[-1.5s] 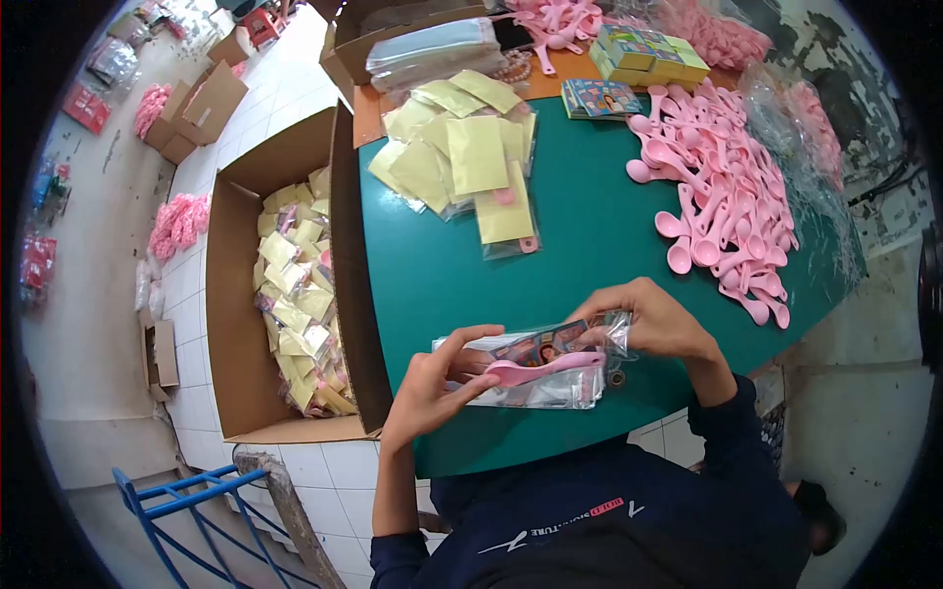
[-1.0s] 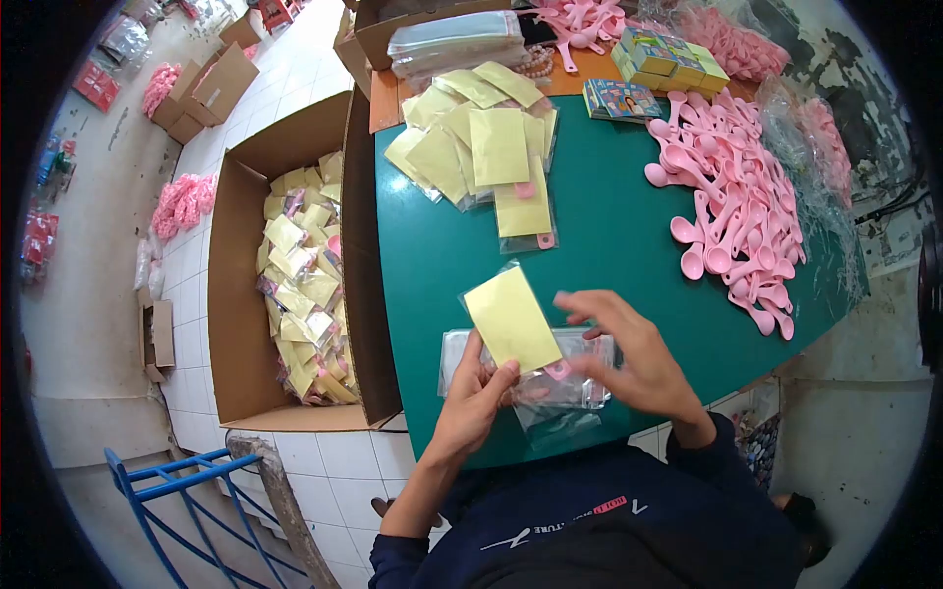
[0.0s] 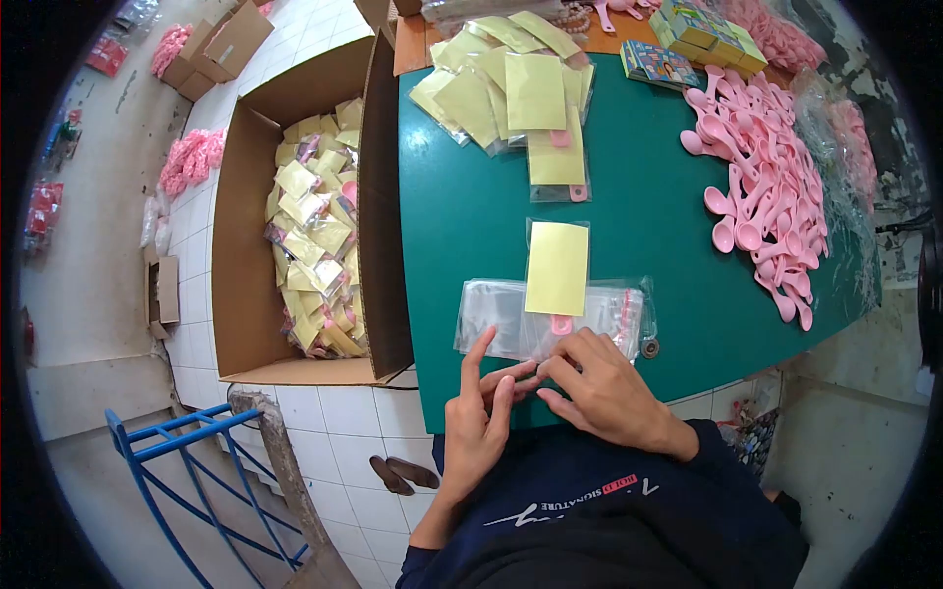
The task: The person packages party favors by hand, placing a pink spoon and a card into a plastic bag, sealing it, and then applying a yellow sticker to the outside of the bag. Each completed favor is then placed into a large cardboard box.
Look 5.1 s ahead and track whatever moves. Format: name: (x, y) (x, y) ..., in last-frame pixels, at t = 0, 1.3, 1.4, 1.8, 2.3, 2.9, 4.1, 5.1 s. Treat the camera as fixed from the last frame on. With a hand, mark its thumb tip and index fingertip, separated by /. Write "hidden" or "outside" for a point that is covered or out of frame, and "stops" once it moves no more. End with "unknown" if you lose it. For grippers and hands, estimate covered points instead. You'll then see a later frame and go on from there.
bagged favor with yellow-backed card and pink spoon: (557, 286) (566, 282) (563, 281) (574, 289) (577, 294) (578, 288) (566, 240) hidden
bunch of yellow bagged favors: (511, 91) (511, 91) (511, 91) (511, 91) (511, 91) (511, 91) (511, 91) (526, 67)
left hand: (509, 375)/(490, 329) (542, 361)/(555, 353) (542, 362)/(554, 354) (549, 373)/(568, 360) (548, 360)/(551, 346) (567, 359)/(561, 351) (543, 319)/(547, 277) (505, 29)/(496, 40)
right hand: (548, 399)/(550, 374) (669, 269)/(658, 241) (598, 299)/(572, 273) (624, 357)/(614, 318) (612, 351)/(616, 335) (613, 326)/(617, 323) (619, 283)/(611, 234) (535, 54)/(545, 47)

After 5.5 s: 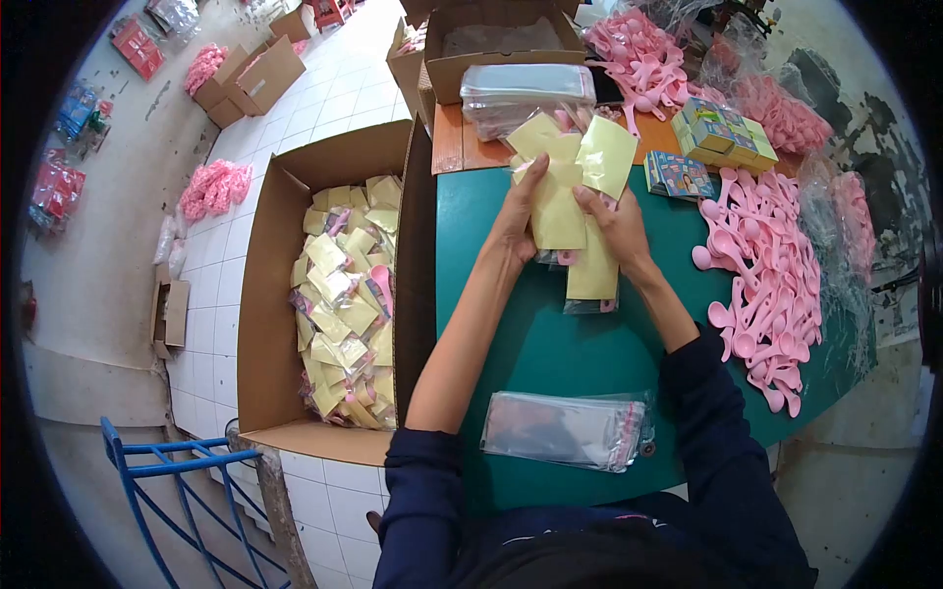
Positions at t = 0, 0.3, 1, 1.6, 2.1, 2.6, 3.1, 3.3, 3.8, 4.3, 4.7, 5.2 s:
bunch of yellow bagged favors: (572, 191) (461, 202) hidden hidden hidden hidden hidden hidden hidden hidden hidden hidden
left hand: (546, 155)/(560, 160) (401, 166)/(439, 158) (337, 275)/(338, 264) (405, 339)/(398, 302) (415, 344)/(405, 309) (397, 355)/(382, 320) (614, 202)/(600, 173) (659, 198)/(643, 171) (603, 343)/(608, 313) (601, 426)/(608, 396) (595, 413)/(598, 389) (592, 408)/(593, 398)
right hand: (576, 188)/(585, 175) (460, 201)/(463, 176) (590, 238)/(598, 198) (705, 229)/(719, 208) (710, 224)/(707, 193) (670, 200)/(660, 150) (712, 181)/(708, 177) (707, 186)/(702, 182) (813, 208)/(808, 196) (686, 340)/(703, 292) (734, 317)/(735, 299) (695, 411)/(687, 397)

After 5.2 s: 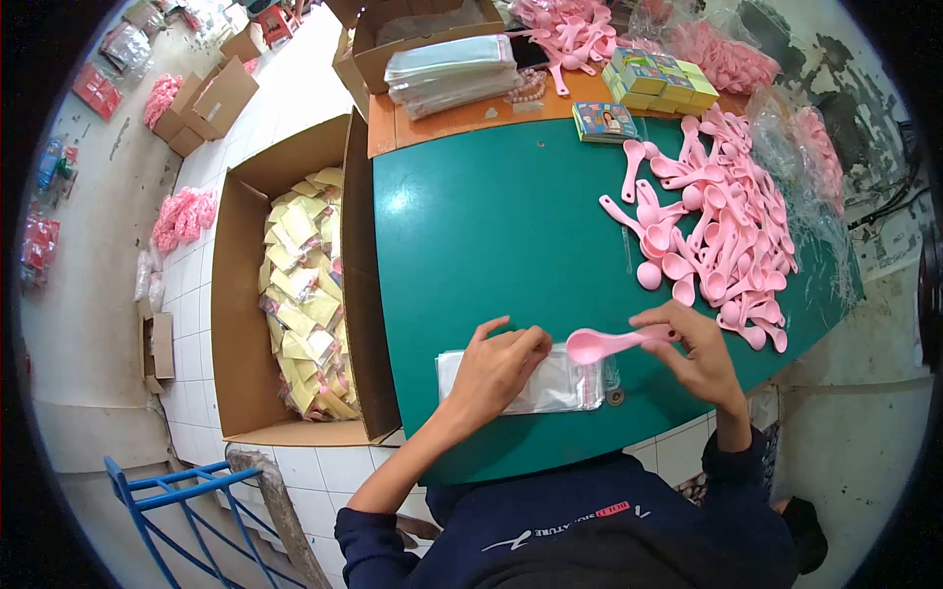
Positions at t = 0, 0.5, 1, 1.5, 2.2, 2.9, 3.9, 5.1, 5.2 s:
pink plastic spoon: (616, 343) (612, 278) (574, 257) (501, 283) (486, 295) (530, 296) hidden (513, 272) (516, 273)
clear plastic bag: (536, 375) (525, 351) (536, 297) (522, 245) (512, 259) (534, 279) (493, 254) (494, 260) (495, 261)
picture card with yellow back: hidden hidden (589, 101) (593, 106) (559, 203) (541, 270) (478, 234) stops
left hand: (542, 355)/(540, 345) (527, 320)/(511, 299) (529, 282)/(524, 253) (487, 225)/(523, 228) (492, 228)/(521, 238) (499, 298)/(498, 238) (485, 290)/(463, 259) (481, 303)/(489, 283) (488, 305)/(498, 295)
right hand: (652, 343)/(639, 328) (650, 261)/(641, 241) (597, 233)/(604, 198) (592, 99)/(585, 107) (595, 190)/(590, 180) (573, 264)/(591, 259) (537, 307)/(520, 276) (737, 162)/(731, 143) (754, 174)/(750, 158)

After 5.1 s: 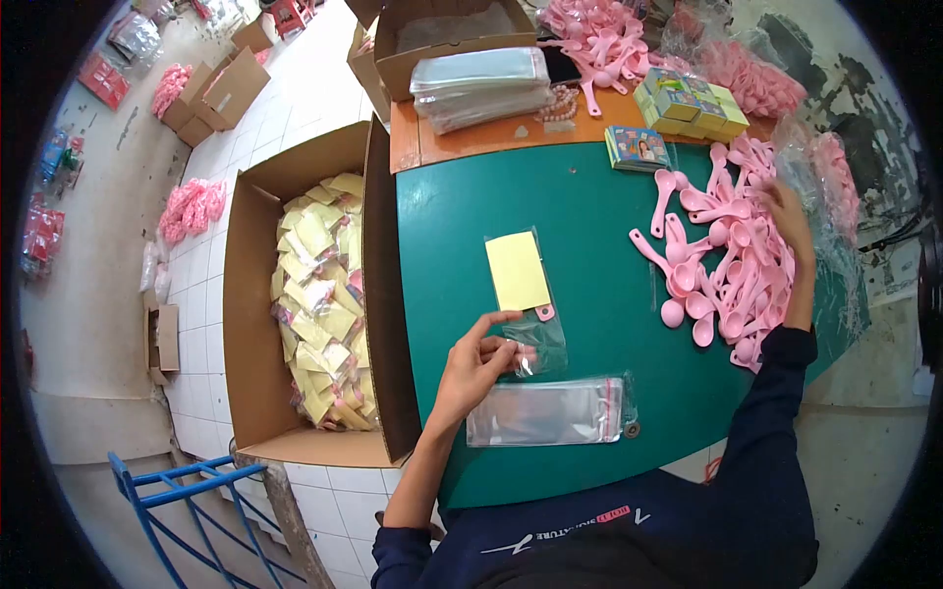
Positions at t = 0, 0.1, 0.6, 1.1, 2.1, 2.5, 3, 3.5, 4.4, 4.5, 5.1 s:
pink plastic spoon: (542, 309) (545, 310) (550, 315) (550, 318) (541, 308) (505, 233) stops
clear plastic bag: (525, 297) (526, 299) (526, 294) (521, 290) (517, 276) (485, 205) stops
picture card with yellow back: (517, 271) (517, 272) (522, 278) (519, 282) (514, 268) (482, 198) stops
pink plastic spoon: hidden hidden hidden hidden (651, 251) (657, 252) (676, 246) (636, 370) (617, 332) (604, 332) (535, 317)
clear plastic bag: hidden hidden hidden hidden (550, 408) (550, 408) (557, 405) (549, 417) (566, 378) (565, 366) (545, 289)
left hand: (510, 341)/(518, 319) (517, 343)/(527, 332) (505, 349)/(512, 331) (517, 340)/(509, 335) (503, 313)/(496, 273) (587, 399)/(591, 377) (588, 384)/(581, 368) (577, 385)/(567, 375) (566, 352)/(563, 316) (572, 343)/(572, 307) (523, 276)/(547, 278)
right hand: (763, 200)/(760, 179) (779, 212)/(776, 196) (560, 330)/(557, 314) (561, 320)/(561, 317) (571, 295)/(565, 269) (655, 255)/(656, 234) (666, 247)/(670, 231) (656, 353)/(662, 348) (653, 313)/(660, 285) (634, 318)/(638, 286) (639, 163)/(609, 159)

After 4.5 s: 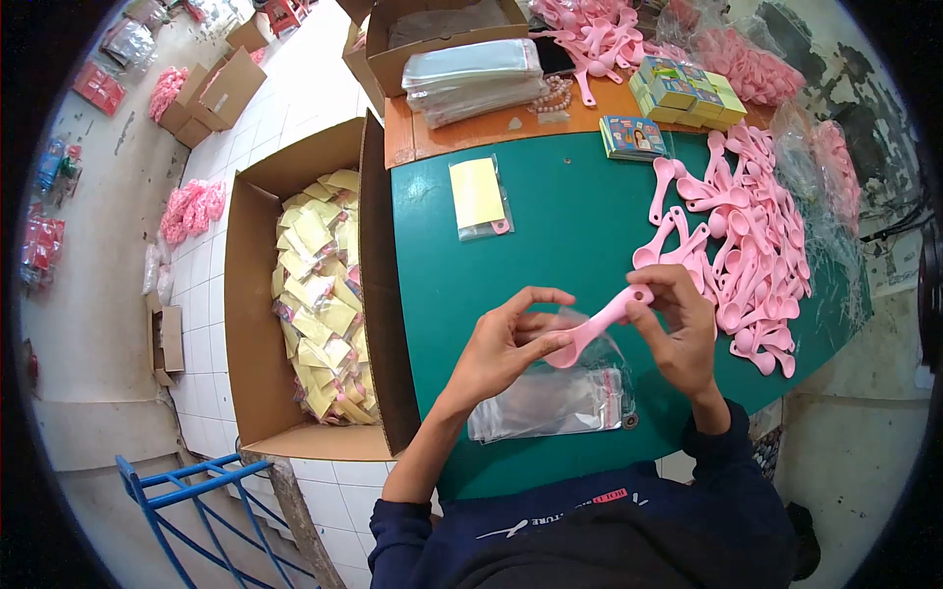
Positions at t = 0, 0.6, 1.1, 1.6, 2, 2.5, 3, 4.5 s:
pink plastic spoon: (597, 324) (525, 303) (512, 308) (530, 333) (549, 339) (542, 339) (541, 337) (527, 270)
clear plastic bag: (560, 358) (538, 281) (533, 278) (554, 302) (571, 316) (558, 318) (557, 324) (517, 260)
picture card with yellow back: (634, 134) (634, 134) (638, 133) (593, 270) (584, 308) (569, 306) (551, 320) (514, 242)
left hand: (566, 335)/(566, 299) (515, 268)/(539, 270) (501, 265)/(526, 268) (534, 286)/(542, 293) (555, 301)/(562, 297) (561, 300)/(562, 247) (537, 320)/(530, 309) (485, 208)/(482, 191)
right hand: (627, 309)/(631, 277) (631, 152)/(601, 149) (649, 126)/(652, 123) (616, 258)/(619, 245) (612, 311)/(615, 298) (583, 310)/(581, 295) (599, 307)/(592, 305) (552, 262)/(545, 230)

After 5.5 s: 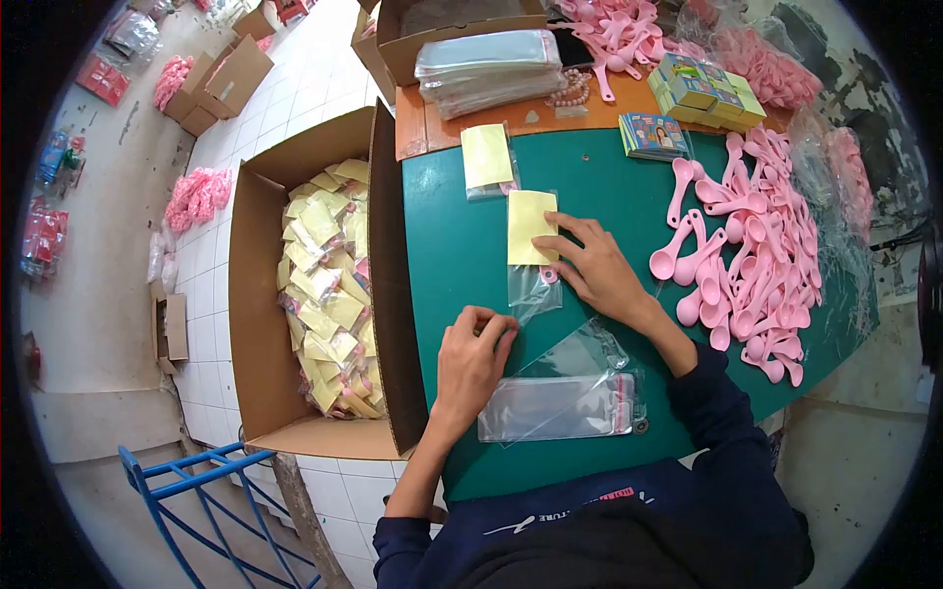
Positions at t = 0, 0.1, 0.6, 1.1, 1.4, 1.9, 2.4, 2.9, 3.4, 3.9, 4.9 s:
pink plastic spoon: (547, 272) (547, 272) (551, 282) (555, 292) (557, 291) (552, 292) (553, 307) (555, 311) (554, 332) (554, 316) (560, 285)
clear plastic bag: (533, 249) (534, 248) (536, 250) (539, 267) (537, 267) (534, 270) (528, 289) (527, 290) (527, 302) (527, 290) (524, 272)
picture card with yellow back: (532, 228) (533, 226) (534, 225) (535, 247) (532, 248) (529, 249) (518, 273) (519, 274) (520, 289) (522, 270) (520, 265)
left hand: (506, 336)/(510, 323) (514, 344)/(512, 331) (509, 320)/(499, 299) (534, 308)/(518, 274) (536, 325)/(519, 278) (527, 328)/(508, 273) (514, 354)/(499, 308) (521, 368)/(507, 323) (527, 358)/(511, 315) (519, 327)/(528, 309) (527, 327)/(521, 320)
right hand: (554, 267)/(542, 243) (557, 266)/(544, 243) (543, 316)/(539, 308) (562, 351)/(561, 345) (567, 340)/(574, 328) (570, 353)/(575, 339) (555, 375)/(550, 361) (554, 376)/(551, 361) (547, 390)/(549, 378) (803, 216)/(802, 203) (571, 305)/(573, 303)

